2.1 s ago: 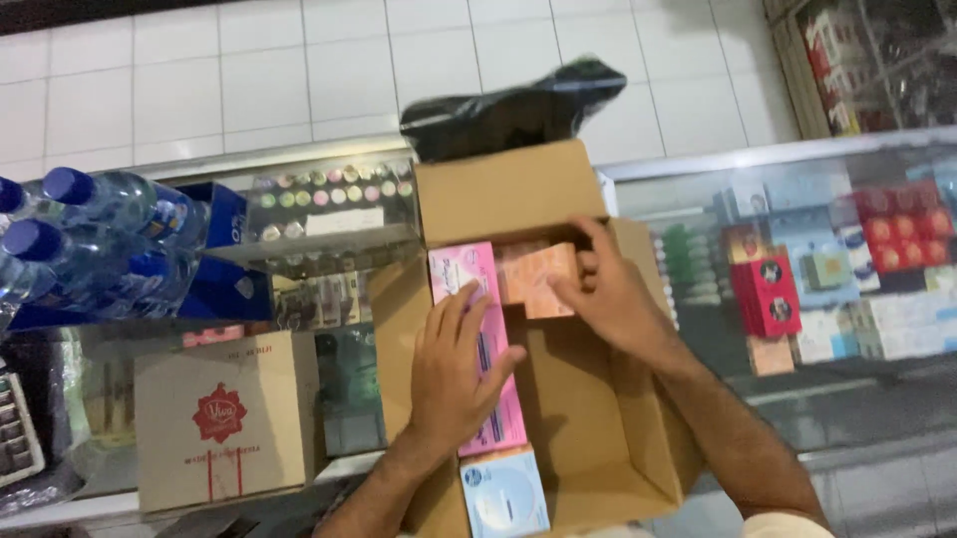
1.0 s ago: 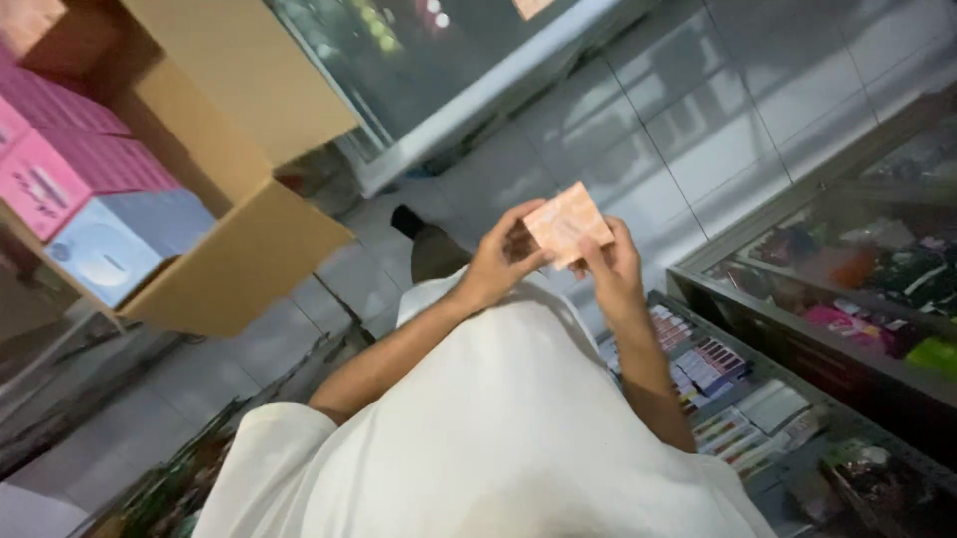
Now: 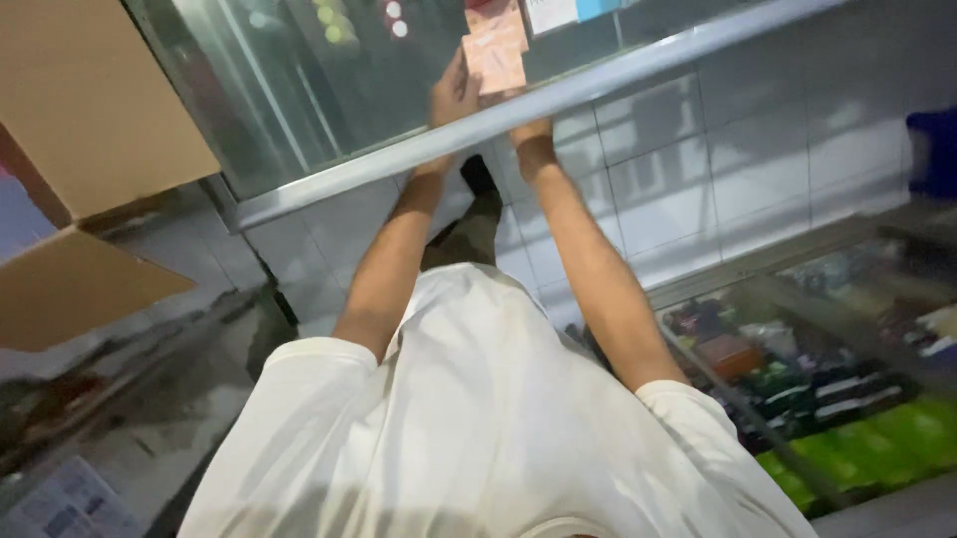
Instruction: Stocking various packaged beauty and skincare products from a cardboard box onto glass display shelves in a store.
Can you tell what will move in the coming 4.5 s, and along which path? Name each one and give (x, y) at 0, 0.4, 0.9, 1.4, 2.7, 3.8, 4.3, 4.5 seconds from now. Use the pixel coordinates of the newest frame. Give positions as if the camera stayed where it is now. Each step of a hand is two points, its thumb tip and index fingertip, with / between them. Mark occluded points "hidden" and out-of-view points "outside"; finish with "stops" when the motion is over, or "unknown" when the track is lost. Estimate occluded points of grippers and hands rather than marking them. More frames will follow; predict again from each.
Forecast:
peach patterned cosmetic box: (495, 60) (489, 28) (487, 16) (481, 25) (495, 27) stops
left hand: (474, 75)/(459, 44) (471, 40)/(461, 28) (470, 33)/(459, 11) (459, 26)/(452, 16) (427, 103)/(414, 99) outside outside outside
right hand: (504, 100)/(506, 92) (506, 77)/(514, 61) (497, 61)/(499, 49) (494, 75)/(495, 66) (489, 121)/(478, 133) unknown

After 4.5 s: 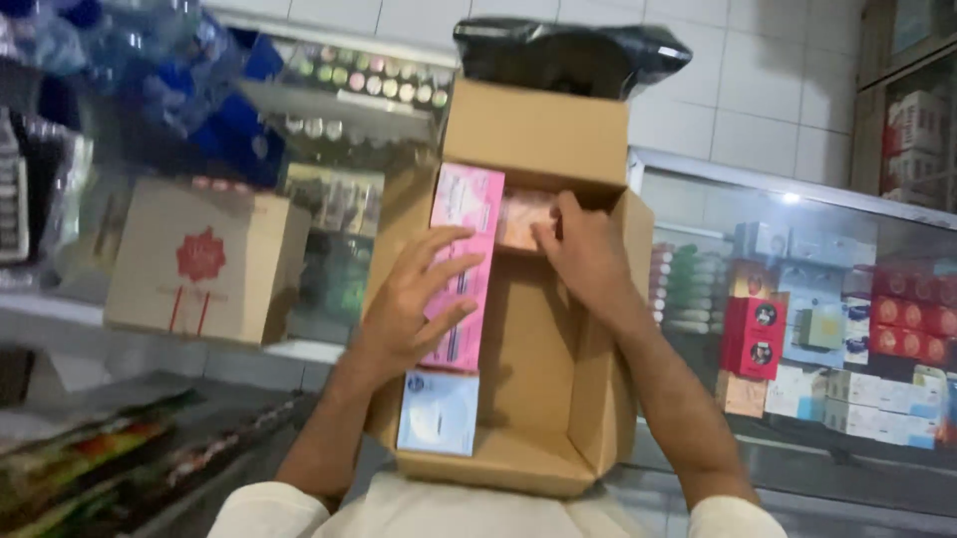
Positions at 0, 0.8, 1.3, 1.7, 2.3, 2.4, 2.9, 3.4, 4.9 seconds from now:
peach patterned cosmetic box: (528, 220) (529, 344) outside outside (771, 527) (777, 505) (770, 413) (765, 395) (758, 398)
left hand: (479, 303)/(485, 255) (483, 358)/(502, 309) outside/(601, 522) outside outside/(761, 502) (773, 530)/(755, 477) (750, 422)/(757, 384) (738, 409)/(743, 368) (758, 416)/(749, 371)
right hand: (541, 223)/(559, 212) (557, 372)/(577, 329) outside/(633, 518) outside outside/(783, 519) (787, 522)/(792, 501) (778, 434)/(786, 418) (773, 418)/(792, 401) (760, 414)/(771, 395)

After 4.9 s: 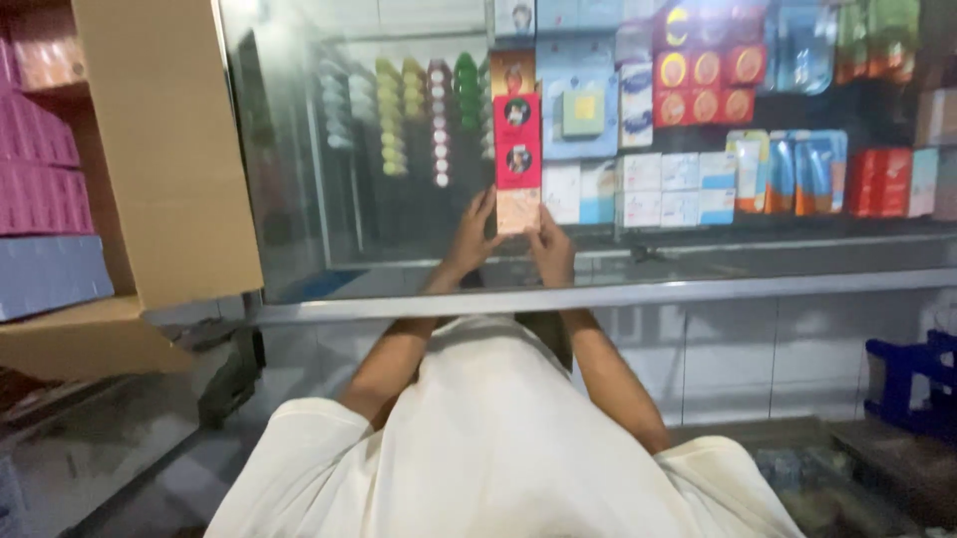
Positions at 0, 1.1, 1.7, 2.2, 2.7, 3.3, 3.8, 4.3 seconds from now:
peach patterned cosmetic box: (517, 211) (538, 214) stops
peach patterned cosmetic box: (48, 45) (48, 45) (48, 45) (48, 45) (48, 45) (43, 57) (7, 152) (72, 349)
left hand: (514, 230)/(495, 181) (506, 261)/(448, 205) (441, 393)/(426, 362) (183, 509)/(171, 456) outside outside outside outside
right hand: (530, 229)/(541, 205) (534, 265)/(548, 237) (470, 425)/(434, 398) (250, 438)/(225, 412) outside outside outside (56, 390)/(112, 337)

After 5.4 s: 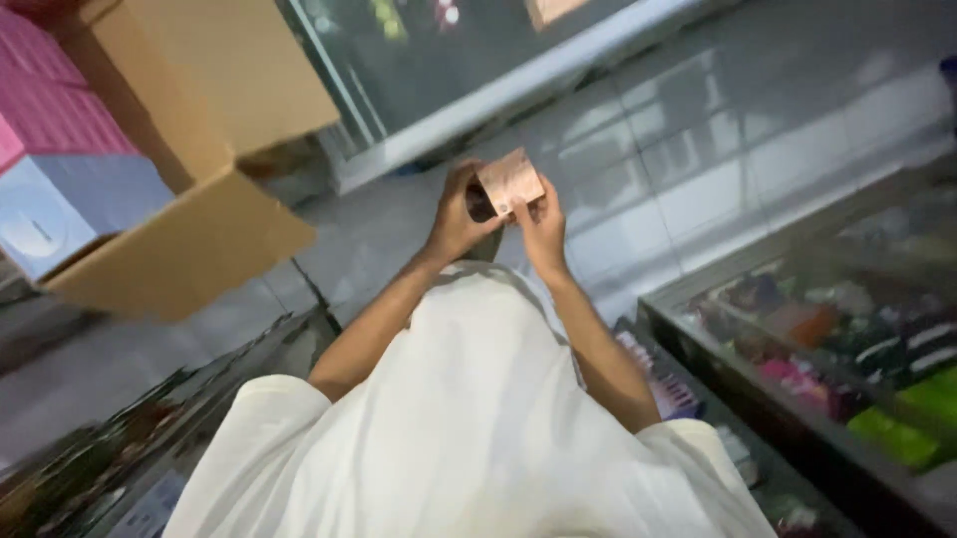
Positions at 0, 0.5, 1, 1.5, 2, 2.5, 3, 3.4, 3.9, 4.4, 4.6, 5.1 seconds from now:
peach patterned cosmetic box: (556, 9) (556, 9) (556, 9) (556, 9) (556, 9) (556, 9) (556, 9) outside outside (533, 2) (505, 13) outside
peach patterned cosmetic box: (510, 181) (489, 41) outside outside outside outside outside outside outside outside outside outside
left hand: (510, 216)/(480, 162) (497, 72)/(458, 31) (482, 31)/outside outside outside (491, 20)/outside (500, 19)/outside (419, 25)/outside outside outside/(514, 14) (500, 5)/(486, 22) outside
right hand: (515, 200)/(538, 177) (501, 66)/(523, 31) (502, 44)/(498, 6) (496, 14)/outside (500, 7)/outside (503, 70)/(487, 23) (535, 26)/(540, 11) (537, 1)/outside outside (537, 7)/outside (514, 16)/outside (467, 8)/outside

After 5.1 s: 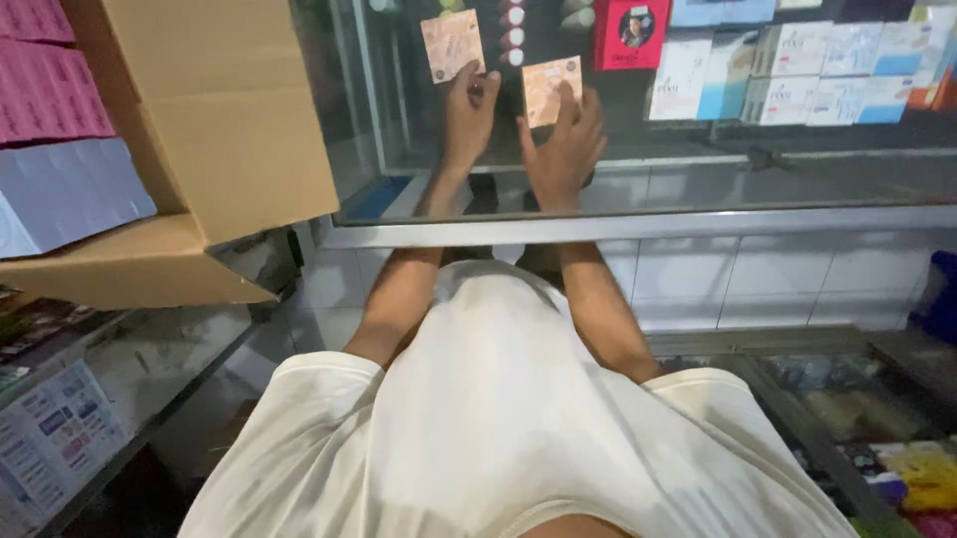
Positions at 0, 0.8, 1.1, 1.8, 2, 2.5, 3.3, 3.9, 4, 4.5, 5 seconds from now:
peach patterned cosmetic box: hidden (525, 101) (525, 101) (525, 101) (525, 101) (542, 91) outside outside outside outside outside
peach patterned cosmetic box: (552, 91) outside outside outside outside stops
left hand: (494, 75)/(483, 62) (459, 101)/(442, 59) (462, 94)/(445, 51) (463, 96)/(448, 49) (462, 94)/(448, 45) (464, 90)/(448, 45) (465, 103)/(450, 53) (462, 96)/(448, 48) (462, 90)/(447, 46) (461, 97)/(446, 46) (461, 88)/(447, 40)
right hand: (521, 116)/(564, 82) outside outside outside outside (512, 107)/(544, 57) outside outside outside outside outside

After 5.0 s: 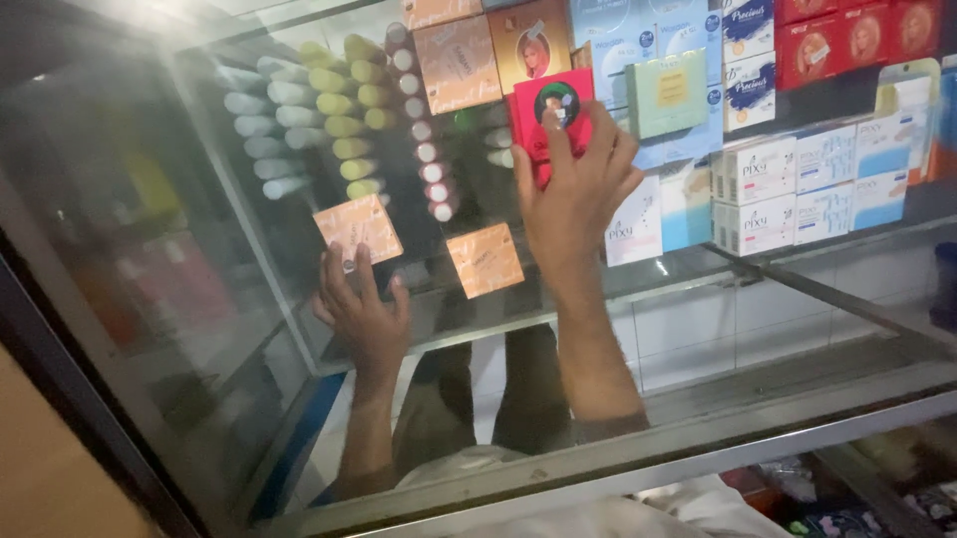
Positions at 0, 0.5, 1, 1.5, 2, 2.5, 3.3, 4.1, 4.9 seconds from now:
peach patterned cosmetic box: (357, 233) (359, 236) (362, 237) (361, 234) (359, 239) (352, 243) (356, 245) (348, 242) (350, 205)
peach patterned cosmetic box: (484, 260) (484, 260) (484, 260) (484, 260) (486, 268) (479, 269) (423, 68) (436, 95) (439, 100)
left hand: (394, 279)/(363, 246) (390, 279)/(364, 249) (397, 280)/(367, 250) (400, 284)/(367, 248) (411, 275)/(365, 250) (401, 251)/(355, 241) (407, 260)/(357, 242) (392, 253)/(347, 240) (394, 216)/(312, 197)
right hand: (516, 146)/(548, 107) (518, 136)/(532, 87) (519, 148)/(540, 90) (527, 233)/(579, 183) (470, 310)/(489, 273) (465, 310)/(469, 275) (394, 125)/(414, 61) (383, 127)/(393, 84) (413, 237)/(417, 212)

